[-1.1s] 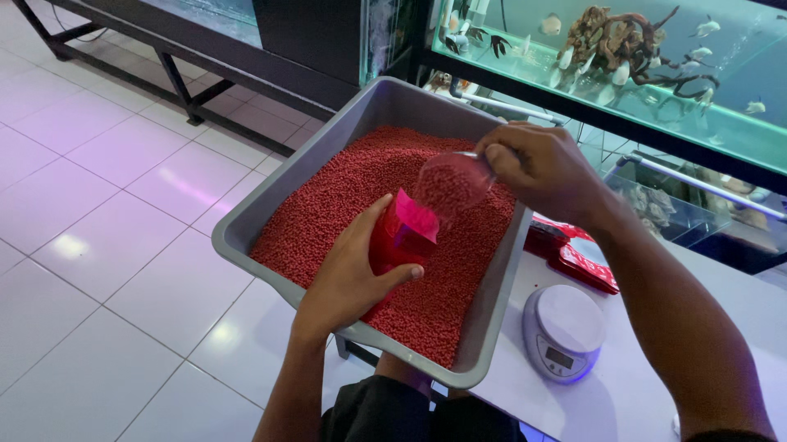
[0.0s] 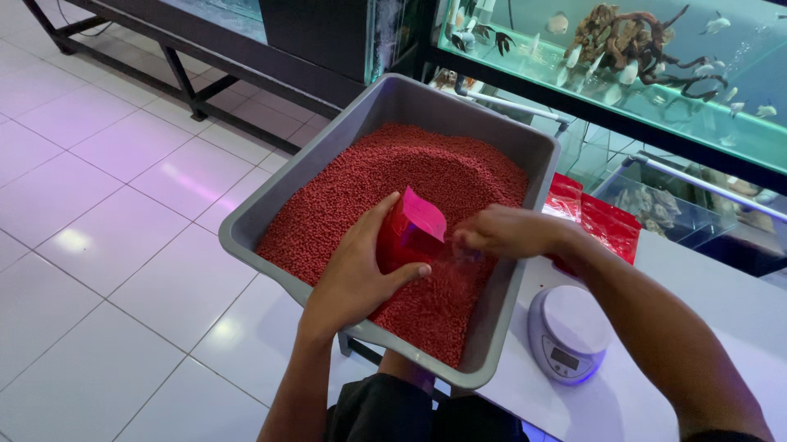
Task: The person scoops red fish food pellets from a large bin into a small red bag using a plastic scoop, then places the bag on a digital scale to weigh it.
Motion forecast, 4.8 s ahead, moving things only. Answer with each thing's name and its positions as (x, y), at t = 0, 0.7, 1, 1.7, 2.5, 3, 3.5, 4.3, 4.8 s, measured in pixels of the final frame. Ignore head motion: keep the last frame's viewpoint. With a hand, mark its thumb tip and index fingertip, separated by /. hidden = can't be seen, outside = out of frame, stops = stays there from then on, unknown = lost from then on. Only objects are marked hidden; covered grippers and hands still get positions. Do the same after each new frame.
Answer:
clear plastic scoop with blue handle: (457, 260) (448, 175) (438, 201) (472, 209) (442, 199) (439, 281) (474, 186) (431, 267) (451, 268)
right hand: (455, 246)/(479, 269) (475, 181)/(472, 164) (448, 212)/(452, 196) (488, 177)/(490, 212) (451, 213)/(462, 196) (441, 292)/(473, 294) (511, 149)/(505, 186) (452, 268)/(452, 265) (454, 249)/(475, 270)

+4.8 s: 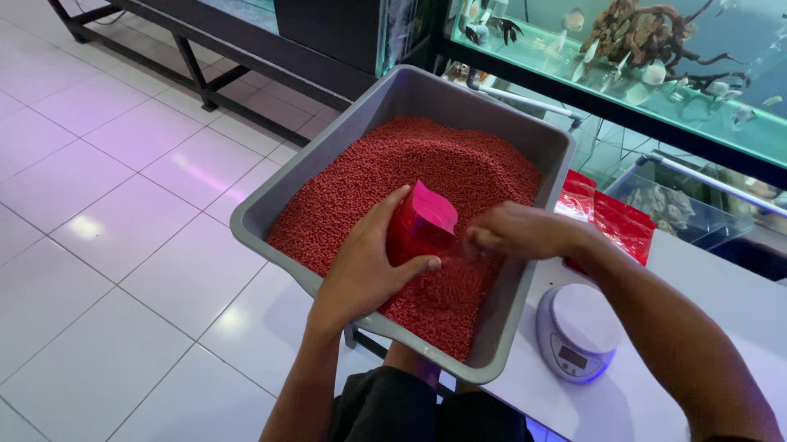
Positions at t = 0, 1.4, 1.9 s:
clear plastic scoop with blue handle: (462, 263) (439, 282) (495, 183)
right hand: (467, 244)/(487, 266) (438, 287)/(468, 286) (531, 142)/(520, 182)

